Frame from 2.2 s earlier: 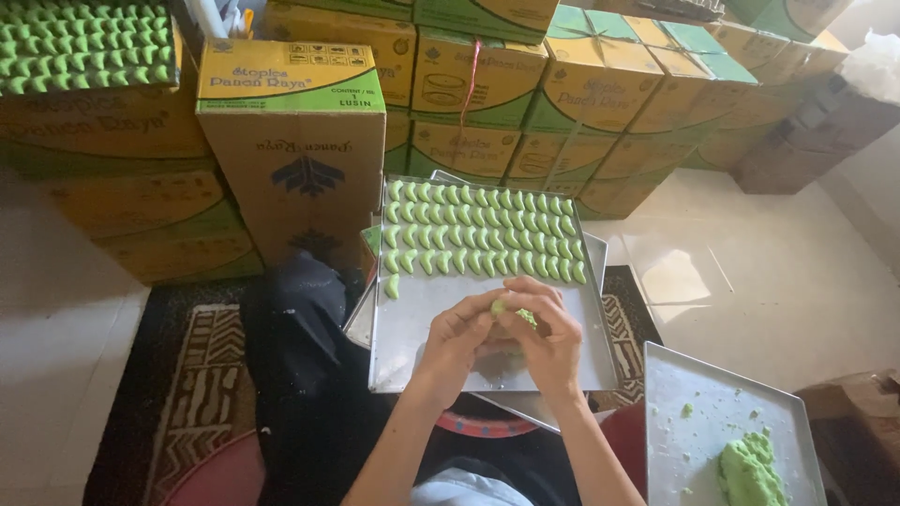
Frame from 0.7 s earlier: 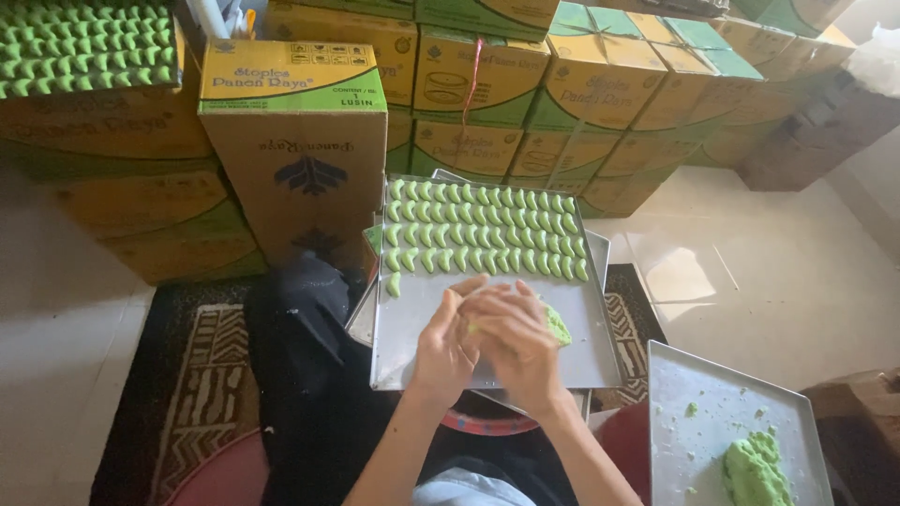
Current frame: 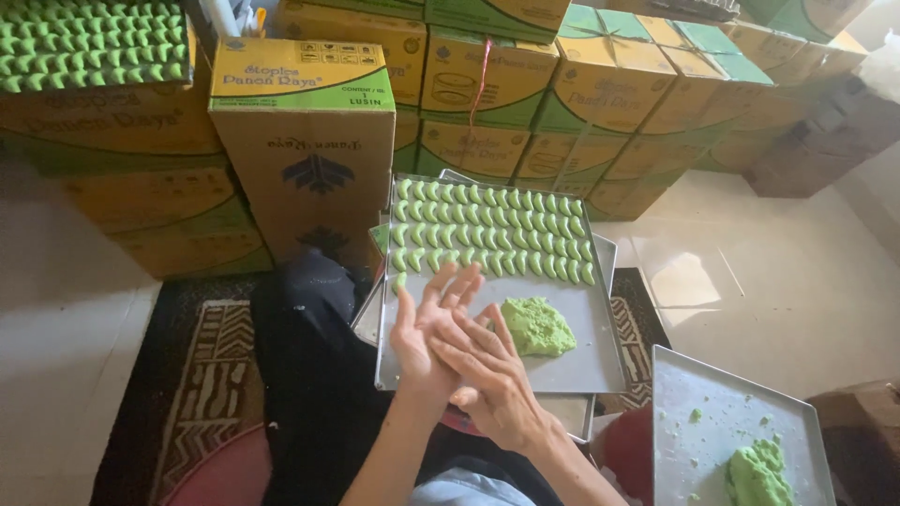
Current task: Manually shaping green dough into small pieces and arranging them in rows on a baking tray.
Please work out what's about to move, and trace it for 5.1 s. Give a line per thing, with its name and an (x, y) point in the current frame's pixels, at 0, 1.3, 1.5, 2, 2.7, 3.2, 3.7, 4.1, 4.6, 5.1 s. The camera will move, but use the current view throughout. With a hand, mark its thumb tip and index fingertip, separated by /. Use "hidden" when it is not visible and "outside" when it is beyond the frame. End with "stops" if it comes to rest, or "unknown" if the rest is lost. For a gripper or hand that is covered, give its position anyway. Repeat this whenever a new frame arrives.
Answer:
small green dough piece: hidden hidden hidden (449, 353) (449, 355) (449, 356) (481, 310) (472, 304) (441, 276) (414, 282)
left hand: (397, 288)/(453, 260) (405, 294)/(464, 267) (393, 290)/(452, 262) (388, 289)/(442, 258) (385, 289)/(436, 260) (406, 291)/(457, 263) (471, 303)/(480, 311) (463, 298)/(473, 301) (445, 327)/(467, 340) (453, 336)/(470, 344)
right hand: (454, 398)/(431, 339) (458, 409)/(433, 337) (472, 416)/(439, 358) (477, 415)/(445, 363) (473, 419)/(436, 367) (454, 357)/(443, 339) (483, 315)/(481, 299) (481, 306)/(476, 294) (455, 270)/(444, 259) (414, 270)/(412, 271)

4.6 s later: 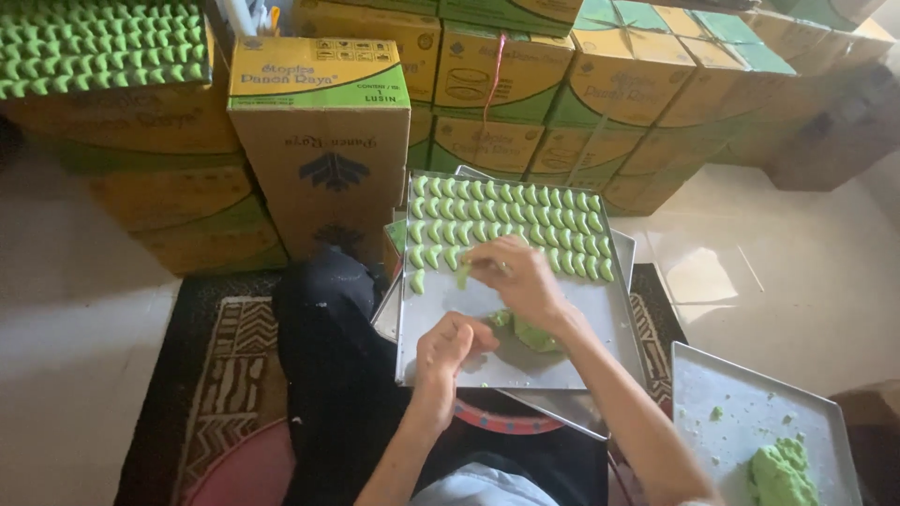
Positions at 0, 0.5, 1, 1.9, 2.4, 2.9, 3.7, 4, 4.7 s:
small green dough piece: (461, 275) (434, 281) stops
left hand: (468, 326)/(490, 340) (476, 335)/(492, 343) (473, 334)/(491, 341) (480, 333)/(494, 340) (483, 334)/(495, 338) (487, 335)/(498, 338) (526, 298)/(537, 284) (543, 315)/(548, 284) (530, 312)/(539, 296)
right hand: (475, 270)/(465, 258) (434, 269)/(432, 271) (447, 270)/(448, 271) (545, 315)/(541, 313) (558, 319)/(540, 306) (559, 307)/(548, 302) (561, 305)/(558, 293) (551, 303)/(552, 293) (542, 314)/(541, 303)

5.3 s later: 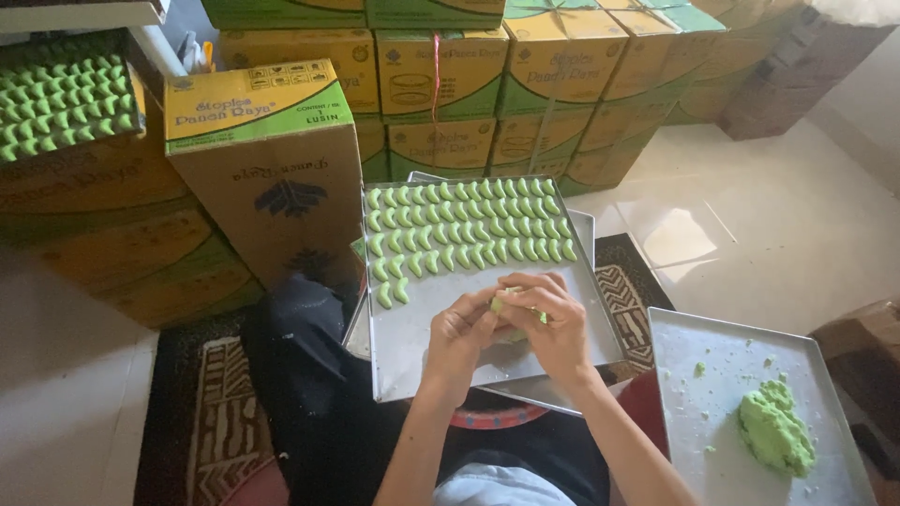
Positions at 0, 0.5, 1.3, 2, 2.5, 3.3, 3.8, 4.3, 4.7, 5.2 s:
small green dough piece: (496, 304) (496, 306) (488, 306) (488, 308) hidden hidden (439, 356) (439, 353) hidden hidden
left hand: (505, 308)/(512, 285) (497, 303)/(508, 287) (486, 303)/(490, 292) (478, 293)/(505, 301) (436, 291)/(467, 260) (407, 293)/(462, 257) (384, 295)/(437, 258) (382, 296)/(437, 258) (391, 299)/(445, 263) (401, 300)/(456, 266)
right hand: (498, 306)/(498, 296) (500, 309)/(500, 299) (517, 313)/(520, 309) (490, 312)/(486, 297) (457, 330)/(448, 323) (466, 407)/(437, 340) (478, 411)/(445, 362) (474, 407)/(443, 358) (475, 409)/(442, 356) (470, 401)/(437, 345)

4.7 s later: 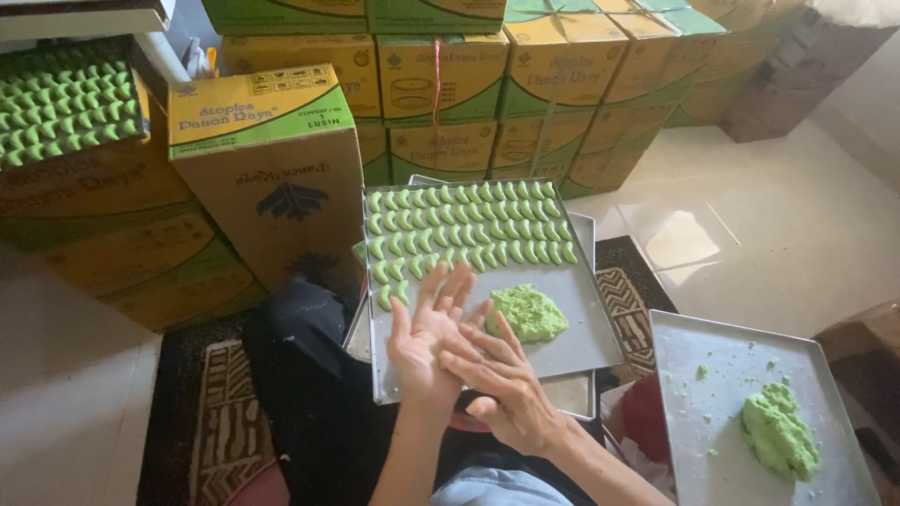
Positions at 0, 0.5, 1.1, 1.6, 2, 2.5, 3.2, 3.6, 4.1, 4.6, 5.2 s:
small green dough piece: hidden hidden hidden (453, 355) (455, 358) (485, 307) (484, 302) (434, 295) (415, 293) stops
left hand: (391, 300)/(446, 264) (401, 301)/(456, 267) (395, 299)/(445, 265) (398, 297)/(453, 263) (411, 297)/(459, 263) (480, 299)/(492, 315) (476, 307)/(489, 300) (493, 344)/(500, 356) (492, 350)/(503, 353) stops
right hand: (474, 409)/(442, 356) (469, 401)/(437, 346) (475, 410)/(441, 359) (482, 377)/(457, 325) (466, 351)/(459, 347) (490, 311)/(489, 299) (496, 301)/(492, 287) (441, 289)/(432, 280) (417, 286)/(416, 286) (417, 284)/(418, 285) (523, 286)/(510, 285)

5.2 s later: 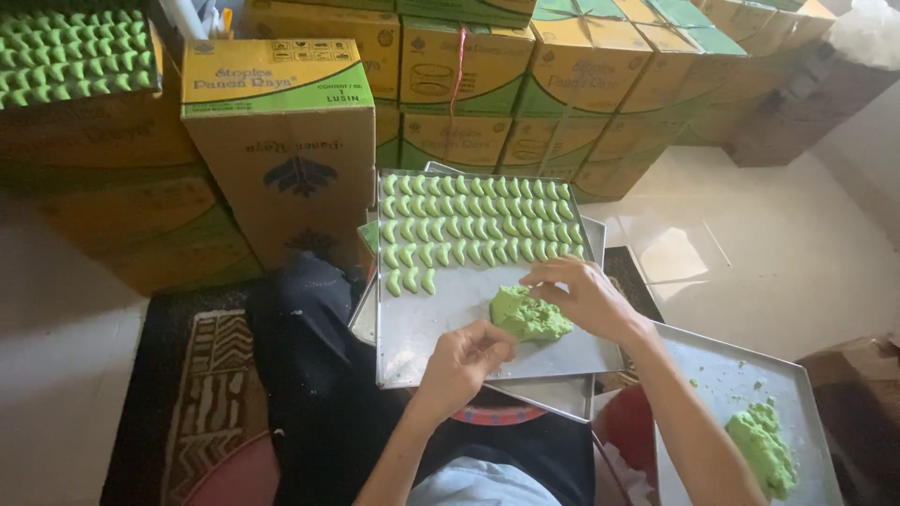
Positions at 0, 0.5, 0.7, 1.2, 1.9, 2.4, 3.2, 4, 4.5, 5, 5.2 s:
left hand: (508, 346)/(516, 349) (504, 345)/(515, 347) (506, 344)/(517, 346) (506, 345)/(517, 345) (506, 344)/(518, 345) (503, 327)/(509, 307) (506, 292)/(525, 289) (506, 306)/(528, 299) (505, 309)/(498, 291) stops
right hand: (535, 287)/(521, 284) (501, 309)/(498, 296) (503, 309)/(502, 299) (508, 297)/(508, 301) (528, 285)/(520, 284) (542, 288)/(536, 276) (514, 304)/(522, 281) (505, 319)/(503, 297) (542, 296)/(533, 282) (532, 300)/(534, 299) (535, 297)/(539, 295)

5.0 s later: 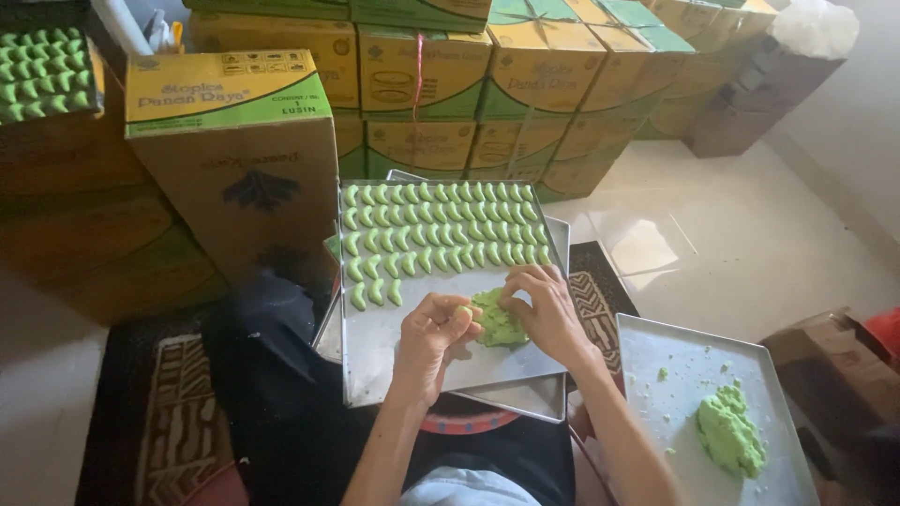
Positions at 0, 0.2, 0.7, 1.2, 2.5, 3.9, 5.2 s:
left hand: (470, 312)/(467, 300) (470, 313)/(466, 302) (472, 317)/(468, 305) (468, 308)/(478, 292) (458, 306)/(492, 308) (362, 297)/(420, 258) (369, 303)/(426, 264)
right hand: (500, 302)/(502, 301) (503, 299)/(507, 297) (503, 296)/(506, 298) (480, 306)/(472, 308) (464, 314)/(459, 305) (448, 410)/(415, 355) (452, 408)/(418, 357)

